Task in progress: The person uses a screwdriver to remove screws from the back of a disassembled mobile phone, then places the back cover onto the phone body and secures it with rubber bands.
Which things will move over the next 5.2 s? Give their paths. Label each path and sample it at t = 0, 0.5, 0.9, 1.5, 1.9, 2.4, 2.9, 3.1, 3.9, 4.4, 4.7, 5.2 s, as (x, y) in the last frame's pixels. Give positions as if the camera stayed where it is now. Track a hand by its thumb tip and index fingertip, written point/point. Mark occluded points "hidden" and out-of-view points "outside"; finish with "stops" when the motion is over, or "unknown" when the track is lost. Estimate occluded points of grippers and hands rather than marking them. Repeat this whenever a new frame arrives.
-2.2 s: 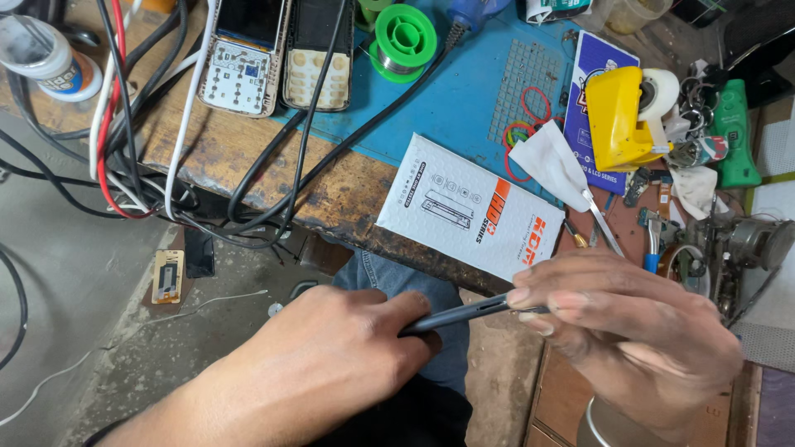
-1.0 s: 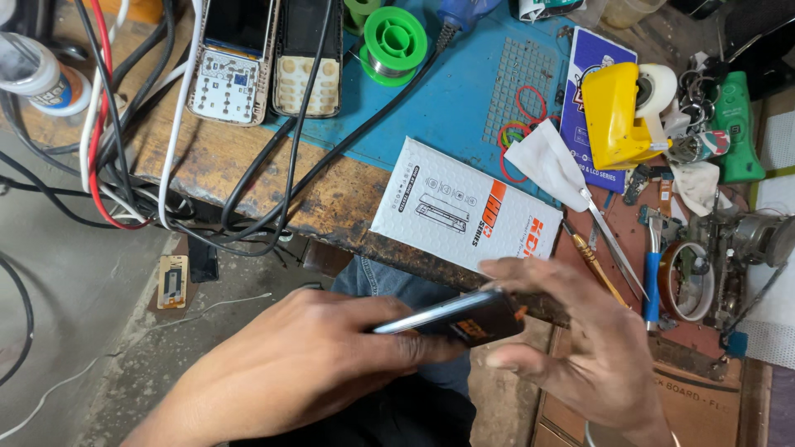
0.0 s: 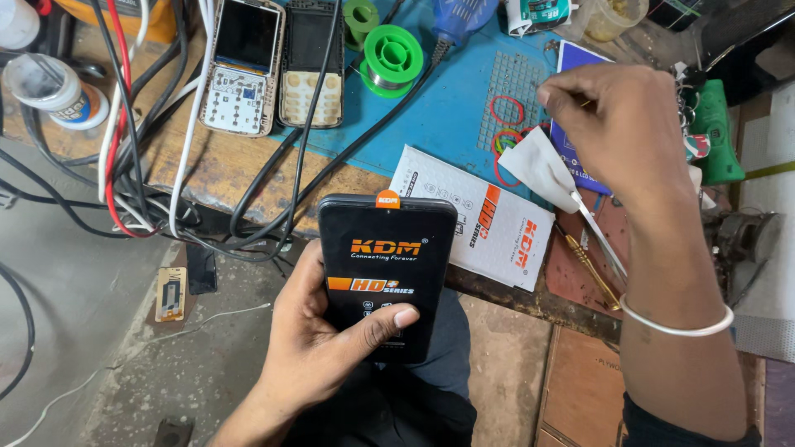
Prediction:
black smartphone with KDM screen film: (384, 276) (386, 286) (392, 287) (395, 290) (403, 288) (433, 306) (430, 327) (430, 328) (394, 321) (420, 322) (392, 323) (266, 234)
red rubber band: (507, 109) (507, 109) (492, 103) (503, 104) (478, 249) hidden hidden hidden (482, 283) (443, 305) (427, 286) (308, 258)
left hand: (404, 316)/(376, 246) (407, 320)/(379, 250) (408, 323)/(380, 254) (410, 324)/(386, 258) (413, 325)/(391, 262) (430, 352)/(418, 294) (400, 326)/(406, 283) (399, 320)/(402, 282) (410, 334)/(402, 282) (428, 349)/(414, 295) (410, 332)/(400, 238) (191, 222)/(170, 174)
right hand: (545, 100)/(548, 89) (508, 125)/(515, 129) (504, 122)/(515, 119) (502, 113)/(510, 106) (522, 230)/(512, 221) (443, 321)/(446, 266) (441, 338)/(450, 296) (441, 339)/(452, 296) (552, 311)/(535, 240) (435, 350)/(455, 258) (503, 321)/(468, 301) (570, 350)/(543, 307)

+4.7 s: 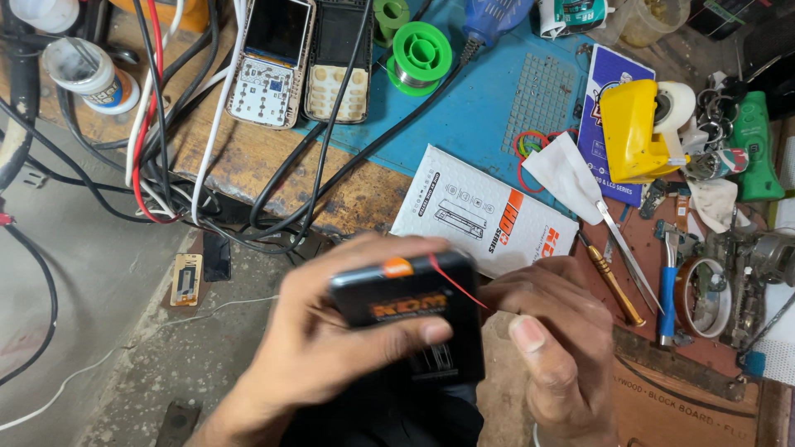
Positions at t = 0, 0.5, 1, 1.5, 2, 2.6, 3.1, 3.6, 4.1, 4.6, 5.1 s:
black smartphone with KDM screen film: (412, 320) (293, 225) (343, 228) (349, 221) (355, 227) (371, 239) (380, 249) (429, 271) (421, 263) (428, 269) (431, 323)
red rubber band: (457, 284) (343, 248) (396, 234) (388, 214) (388, 223) (393, 236) (401, 246) (407, 240) (401, 230) (408, 243) (412, 289)
green rubber band: (523, 145) (523, 145) (523, 145) (523, 145) (523, 145) (523, 145) (523, 145) (523, 145) (558, 128) (592, 136) (511, 259)
left hand: (429, 331)/(424, 236) (224, 210)/(205, 163) (286, 224)/(237, 173) (320, 224)/(178, 185) (323, 223)/(206, 170) (344, 231)/(251, 171) (349, 246)/(258, 180) (416, 338)/(388, 247) (411, 329)/(379, 240) (422, 334)/(388, 254) (441, 346)/(442, 289)
right hand: (525, 325)/(488, 303) (593, 359)/(564, 314) (709, 363)/(645, 196) (576, 433)/(558, 316) (425, 326)/(559, 206) (436, 331)/(506, 224) (442, 331)/(522, 229) (557, 153)/(563, 143) (572, 135)/(576, 126) (591, 133)/(614, 114) (514, 264)/(521, 248)

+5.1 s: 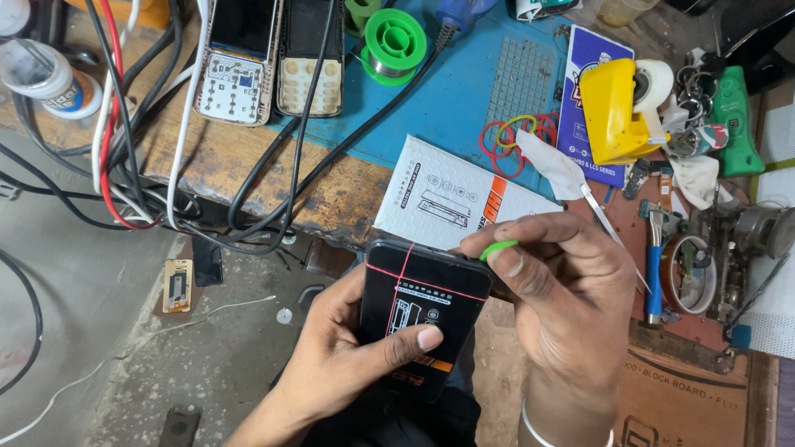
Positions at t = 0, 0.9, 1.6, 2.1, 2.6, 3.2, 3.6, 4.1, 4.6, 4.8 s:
black smartphone with KDM screen film: (420, 317) (424, 332) (369, 269) (416, 290) (429, 334) (383, 355) (404, 354) (410, 305) (415, 343) (391, 354)
red rubber band: (400, 283) (401, 309) (342, 302) (378, 315) (448, 364) (408, 384) (466, 385) (429, 326) (434, 358) (417, 356)
green rubber band: (497, 250) (488, 264) (383, 264) (425, 286) (495, 329) (562, 338) (509, 337) (461, 293) (422, 318) (389, 325)
yellow rubber band: (517, 130) (517, 130) (517, 130) (517, 130) (517, 130) (517, 130) (517, 130) (517, 130) (517, 130) (500, 132)
left hand: (430, 340)/(431, 282) (446, 350)/(457, 280) (352, 256)/(335, 223) (285, 249)/(305, 241) (438, 391)/(473, 275) (375, 417)/(432, 292) (419, 361)/(478, 314) (423, 351)/(441, 243) (446, 420)/(400, 272) (393, 354)/(380, 311)
right hand: (501, 255)/(507, 238) (517, 277)/(515, 265) (466, 349)/(486, 350) (499, 318)/(513, 310) (488, 339)/(517, 344) outside/(761, 336) (525, 412)/(497, 268) (607, 426)/(579, 361) (613, 180)/(622, 173) (515, 114)/(527, 109)

